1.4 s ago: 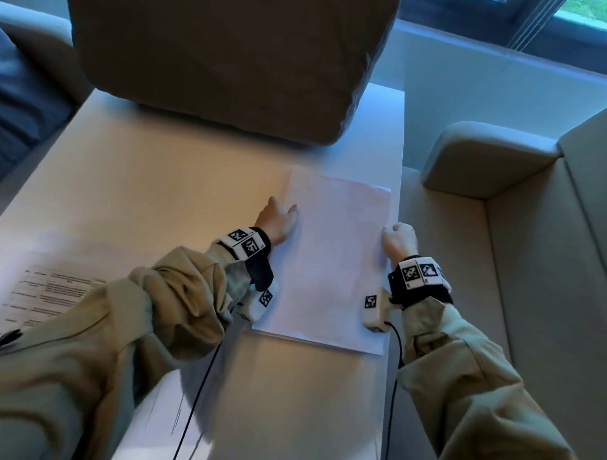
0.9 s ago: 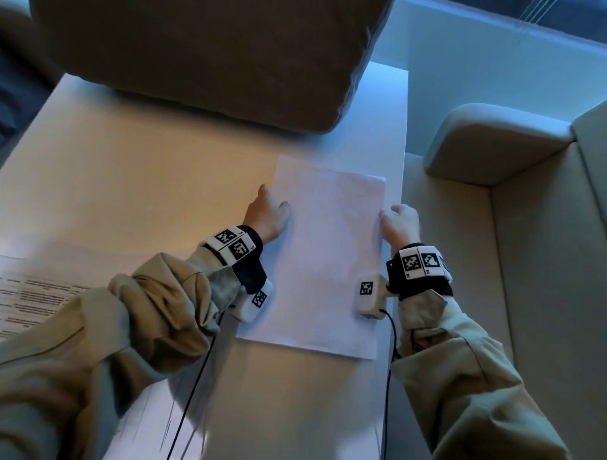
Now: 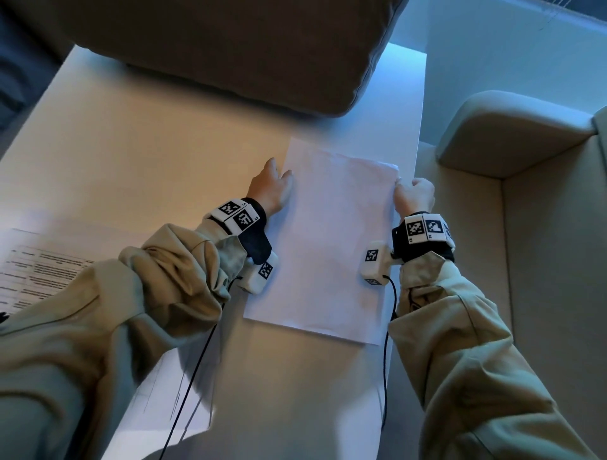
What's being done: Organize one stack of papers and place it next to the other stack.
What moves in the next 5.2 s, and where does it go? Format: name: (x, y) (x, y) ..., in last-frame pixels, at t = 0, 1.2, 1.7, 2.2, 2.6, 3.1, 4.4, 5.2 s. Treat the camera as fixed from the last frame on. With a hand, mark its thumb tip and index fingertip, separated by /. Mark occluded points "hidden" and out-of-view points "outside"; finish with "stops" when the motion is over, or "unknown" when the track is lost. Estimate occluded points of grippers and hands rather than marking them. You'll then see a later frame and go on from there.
stack of plain white paper: (329, 239) (236, 322) stops
printed sheets marked A.R: (52, 275) (113, 336) (88, 337) (73, 348) (36, 359) outside outside outside
left hand: (289, 171)/(273, 164) (150, 315)/(178, 232) (144, 315)/(144, 274) (130, 312)/(138, 302) (79, 292)/(72, 284) outside outside outside
right hand: (400, 181)/(405, 191) (278, 323)/(286, 302) (271, 316)/(283, 299) (193, 346)/(204, 326) (186, 343)/(249, 316) (28, 363)/(99, 307) outside (114, 331)/(116, 321)

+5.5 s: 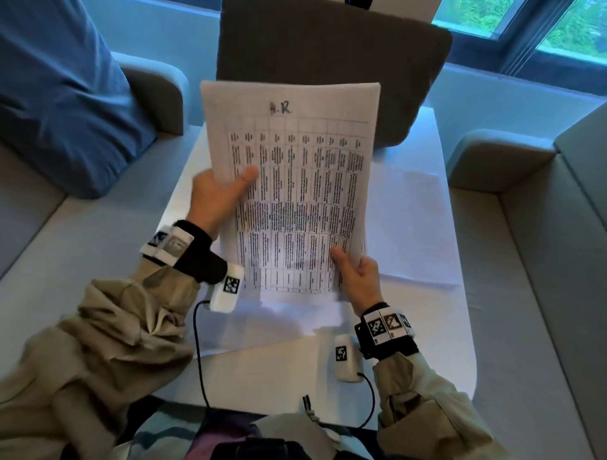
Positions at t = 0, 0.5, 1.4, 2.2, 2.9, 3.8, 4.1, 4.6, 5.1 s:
printed sheets marked A.R: (289, 194) (320, 159) (299, 215) (311, 192) (415, 215) (412, 222) stops
left hand: (255, 168)/(252, 167) (270, 223)/(267, 214) (269, 183)/(260, 178) (269, 197)/(262, 195) (376, 237)/(368, 239) (380, 248)/(371, 236) (380, 249)/(373, 236) (378, 239)/(369, 242) (385, 242)/(366, 231)
right hand: (332, 246)/(326, 259) (343, 232)/(348, 223) (327, 212)/(340, 199) (344, 243)/(341, 248) (449, 245)/(444, 251) (451, 248)/(448, 256) (450, 248)/(449, 256) (452, 250)/(452, 248) (448, 247)/(450, 244)

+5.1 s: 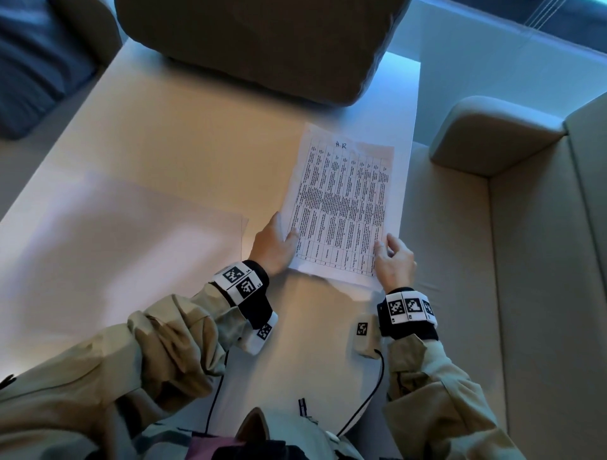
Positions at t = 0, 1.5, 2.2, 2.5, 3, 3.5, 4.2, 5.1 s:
printed sheets marked A.R: (340, 206) (344, 196) (343, 192) (342, 193) (341, 198) (340, 198) (335, 200) (293, 204)
thin bundle of blank sheets: (128, 256) (128, 256) (128, 256) (128, 256) (128, 256) (128, 256) (128, 256) (164, 262)
left hand: (296, 228)/(281, 211) (313, 179)/(300, 160) (302, 268)/(321, 234) (300, 269)/(320, 233) (292, 275)/(324, 229) (295, 256)/(302, 251) (289, 252)/(291, 261) (127, 229)/(120, 213)
right hand: (379, 241)/(388, 235) (377, 211)/(379, 225) (339, 280)/(339, 233) (338, 281)/(339, 233) (350, 286)/(339, 238) (348, 262)/(336, 259) (329, 280)/(336, 259) (222, 285)/(246, 268)

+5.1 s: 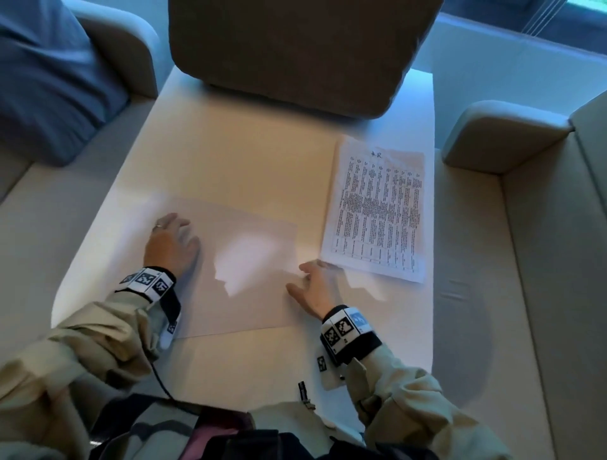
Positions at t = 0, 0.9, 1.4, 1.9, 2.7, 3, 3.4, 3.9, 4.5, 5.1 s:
thin bundle of blank sheets: (228, 267) (201, 260) (206, 275) (227, 253) (205, 244) (182, 248) (192, 203) (229, 199) (331, 196) (387, 207)
left hand: (194, 240)/(186, 226) (175, 268)/(136, 240) (125, 202)/(131, 184) (155, 227)/(167, 213) (165, 212)/(145, 204) (180, 209)/(171, 201) (143, 176)/(129, 176) (207, 210)/(189, 190) (285, 198)/(273, 196) (346, 196)/(339, 192)
right hand: (287, 284)/(302, 268) (251, 277)/(269, 265) (308, 241)/(291, 234) (309, 239)/(316, 233) (285, 230)/(304, 216) (227, 233)/(243, 195) (271, 213)/(285, 240) (262, 225)/(280, 207) (386, 219)/(380, 223) (428, 217)/(428, 216)

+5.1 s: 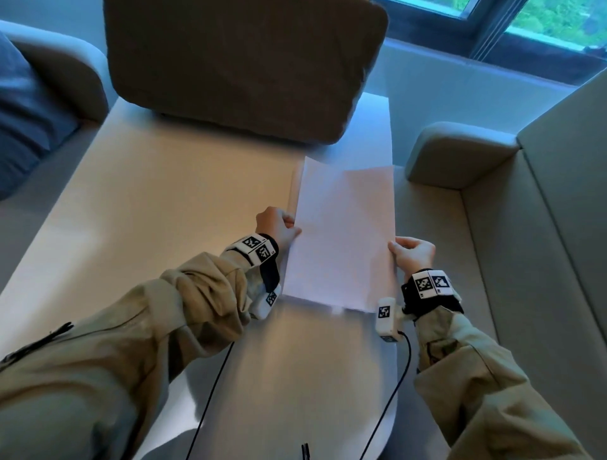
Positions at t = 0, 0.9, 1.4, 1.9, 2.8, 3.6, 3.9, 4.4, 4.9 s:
thin bundle of blank sheets: (342, 237) (336, 235) (336, 234) (339, 234) (330, 234) (329, 235) (334, 234) (338, 233) (339, 230)
left hand: (300, 228)/(294, 223) (291, 218)/(286, 230) (322, 287)/(295, 235) (316, 317)/(313, 255) (326, 318)/(331, 291) (338, 314)/(336, 291) (307, 246)/(280, 231) (309, 257)/(279, 247) (317, 275)/(313, 247)
right hand: (386, 244)/(387, 242) (390, 242)/(385, 254) (379, 267)/(379, 276) (387, 253)/(393, 243) (367, 179)/(364, 170) (355, 189)/(365, 168) (375, 206)/(386, 213) (387, 248)/(390, 258) (342, 272)/(357, 242)

